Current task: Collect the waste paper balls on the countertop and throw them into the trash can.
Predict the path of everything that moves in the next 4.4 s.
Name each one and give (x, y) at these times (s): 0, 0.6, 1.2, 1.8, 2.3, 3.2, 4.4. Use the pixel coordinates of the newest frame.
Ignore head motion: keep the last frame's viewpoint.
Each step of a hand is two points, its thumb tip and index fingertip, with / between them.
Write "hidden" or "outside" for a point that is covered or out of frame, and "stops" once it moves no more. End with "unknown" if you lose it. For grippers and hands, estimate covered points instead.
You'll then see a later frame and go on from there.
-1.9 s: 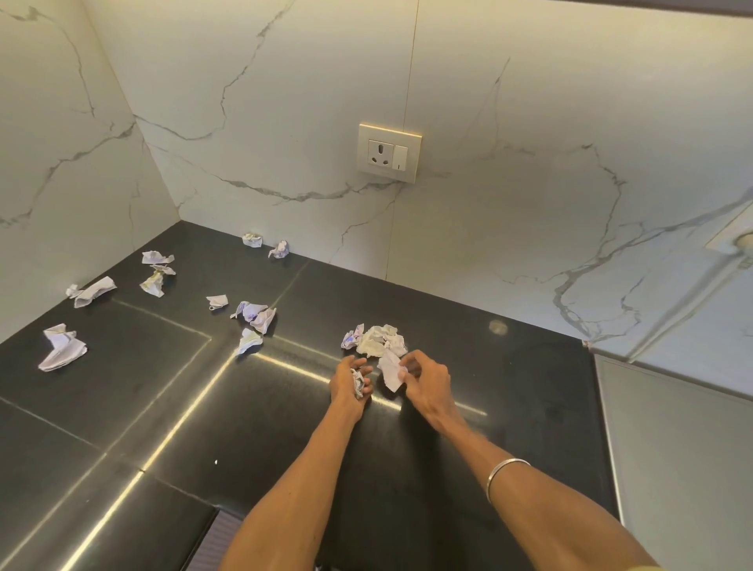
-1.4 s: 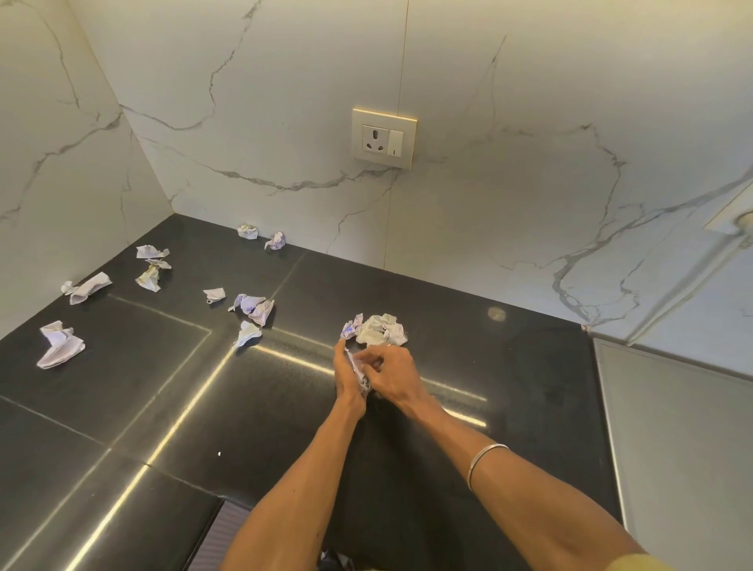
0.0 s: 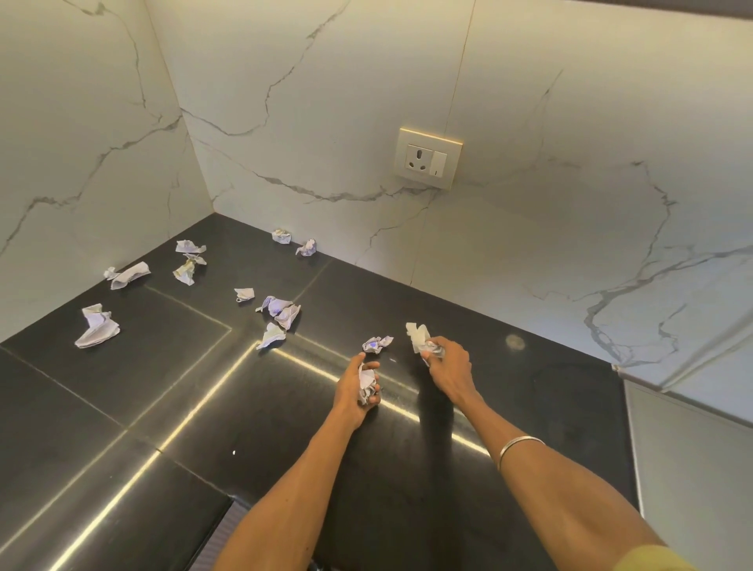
wad of crumpled paper: (367, 384) (371, 392) (359, 383) (323, 362) (331, 359) (260, 394) (239, 362)
large cream crumpled paper: (422, 340) (377, 371) hidden hidden hidden hidden hidden
small purple-white paper ball: (376, 344) (376, 344) (376, 344) (370, 345) (349, 353) hidden hidden
bluish white crumpled paper: (272, 336) (272, 336) (272, 336) (272, 336) (272, 336) (272, 336) (274, 317)
left hand: (367, 356)/(379, 369) (368, 359)/(386, 364) (354, 359)/(376, 366) (318, 348)/(331, 352) (321, 346)/(334, 348) (256, 383)/(272, 381) (230, 348)/(247, 350)
right hand: (425, 354)/(425, 343) (376, 379)/(375, 369) (349, 388)/(369, 352) (367, 353)/(366, 331) (362, 343)/(355, 346) (256, 404)/(262, 370) (280, 326)/(276, 324)

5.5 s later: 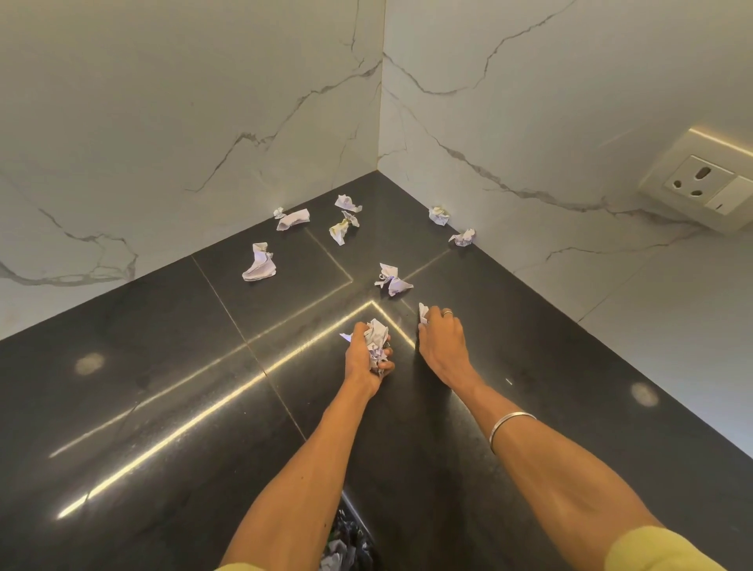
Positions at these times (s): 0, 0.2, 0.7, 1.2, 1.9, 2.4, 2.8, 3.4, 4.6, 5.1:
wad of crumpled paper: (376, 344) (378, 342) (394, 371) (385, 433) (336, 556) outside (329, 554) (326, 564) stops
bluish white crumpled paper: (424, 313) (434, 323) (429, 355) (391, 424) outside outside (325, 556) hidden hidden hidden
left hand: (373, 327)/(386, 334) (372, 329)/(385, 335) (387, 361)/(398, 369) (375, 432)/(394, 436) outside outside outside (305, 562)/(317, 570) outside outside
right hand: (424, 324)/(429, 319) (431, 335)/(438, 328) (426, 365)/(434, 343) (399, 451)/(384, 434) outside outside (336, 555)/(339, 557) outside/(336, 568) outside outside

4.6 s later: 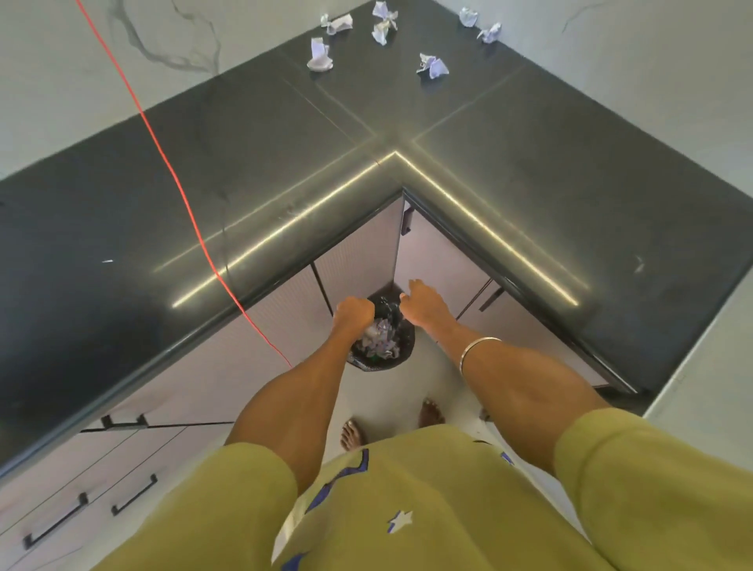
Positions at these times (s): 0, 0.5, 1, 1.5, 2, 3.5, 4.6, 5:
lavender crumpled paper: (435, 68) (435, 68) (435, 68) (435, 68) (435, 68) (436, 66) (403, 60) (401, 57)
left hand: (361, 307)/(361, 316) (374, 243)/(376, 255) (381, 164)/(375, 166) (390, 136)/(384, 133) (373, 91)/(378, 104) (417, 59)/(417, 68) (406, 56)/(407, 55) (401, 40)/(403, 48)
right hand: (404, 295)/(412, 284) (387, 255)/(393, 249) (418, 170)/(424, 151) (421, 137)/(429, 118) (434, 101)/(441, 79) (442, 63)/(441, 64) (428, 48)/(421, 51) (479, 46)/(479, 29)

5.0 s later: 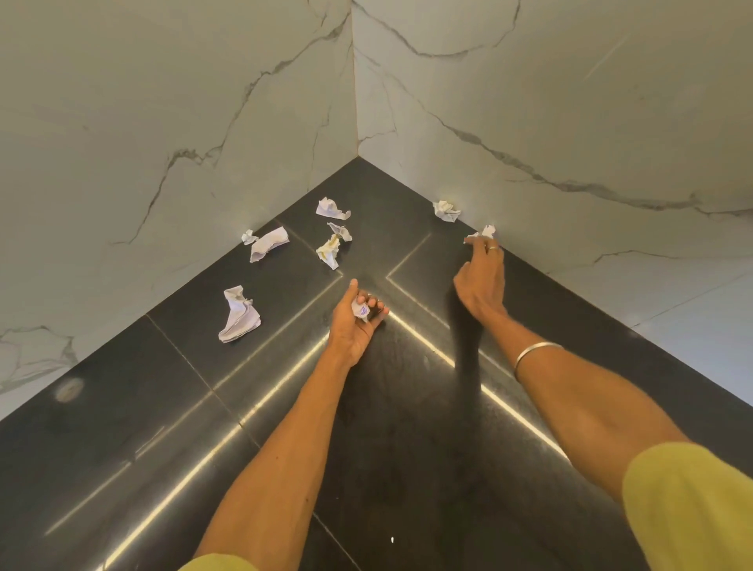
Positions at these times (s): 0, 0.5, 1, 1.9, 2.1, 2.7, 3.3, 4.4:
lavender crumpled paper: (361, 311) (362, 304) (352, 297) (362, 300) (357, 303) (352, 302) (311, 345) (254, 364)
pinkish paper ball: (484, 233) (456, 243) (365, 301) hidden hidden hidden hidden hidden
cream paper ball: (446, 211) (446, 211) (446, 211) (442, 219) (446, 218) (414, 246) (301, 331) hidden
large pink folded paper: (239, 316) (239, 316) (239, 316) (239, 316) (239, 316) (239, 316) (239, 316) (281, 311)
left hand: (359, 283)/(363, 304) (359, 285)/(370, 295) (351, 279)/(363, 281) (361, 280)/(360, 286) (358, 283)/(356, 290) (350, 282)/(350, 289) (291, 307)/(309, 313) (244, 337)/(251, 343)
right hand: (473, 270)/(470, 242) (452, 250)/(442, 244) (358, 308)/(357, 294) (443, 238)/(440, 232) (439, 247)/(433, 240) (403, 248)/(407, 241) (309, 338)/(298, 322) (290, 309)/(294, 297)

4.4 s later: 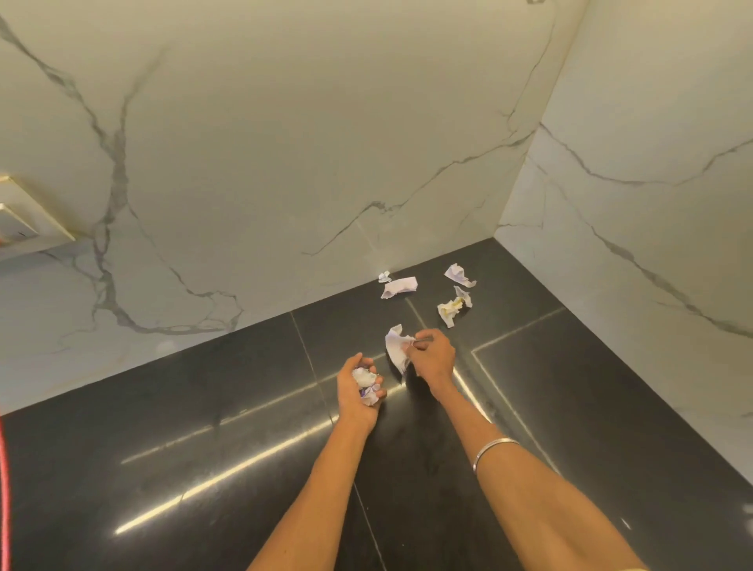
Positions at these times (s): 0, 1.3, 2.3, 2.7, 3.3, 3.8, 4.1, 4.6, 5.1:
lavender crumpled paper: (367, 385) (402, 345) (401, 345) (392, 350) (391, 344) (396, 344) (397, 345) (399, 342) (397, 348)
yellowish crumpled paper: (452, 307) (450, 307) (409, 323) (398, 335) hidden hidden hidden hidden hidden
long pink crumpled paper: (399, 286) (399, 286) (399, 286) (399, 286) (391, 287) (409, 299) (418, 302) (432, 311) (408, 333)
left hand: (366, 359)/(371, 366) (405, 327)/(404, 331) (399, 323)/(410, 327) (392, 326)/(399, 326) (391, 325)/(394, 325) (396, 325)/(401, 327) (400, 326)/(401, 327) (400, 322)/(405, 322) (395, 322)/(409, 329)
right hand: (406, 349)/(413, 340) (447, 307)/(453, 289) (404, 331)/(405, 320) (396, 345)/(403, 309) (390, 302)/(381, 276) (411, 306)/(411, 299) (421, 311)/(426, 287) (433, 307)/(438, 320) (400, 332)/(407, 328)

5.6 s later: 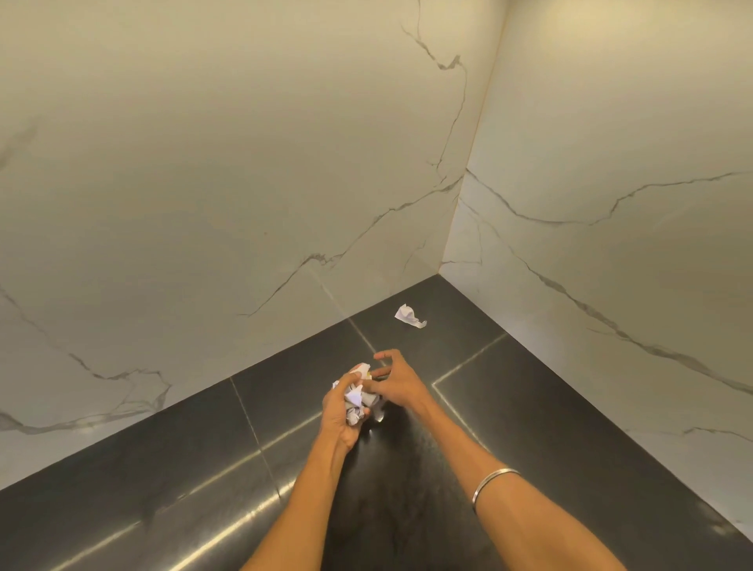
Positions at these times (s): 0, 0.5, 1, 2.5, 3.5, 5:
lavender crumpled paper: (358, 396) (358, 386) (358, 386) outside outside outside
white-lilac crumpled paper: (409, 316) (406, 313) (407, 335) hidden hidden hidden
left hand: (362, 376)/(365, 373) (359, 369)/(363, 365) (360, 370)/(360, 368) (385, 552)/(394, 539) outside outside
right hand: (362, 387)/(375, 359) (411, 337)/(405, 313) (417, 344)/(404, 334) (393, 553)/(376, 539) outside outside

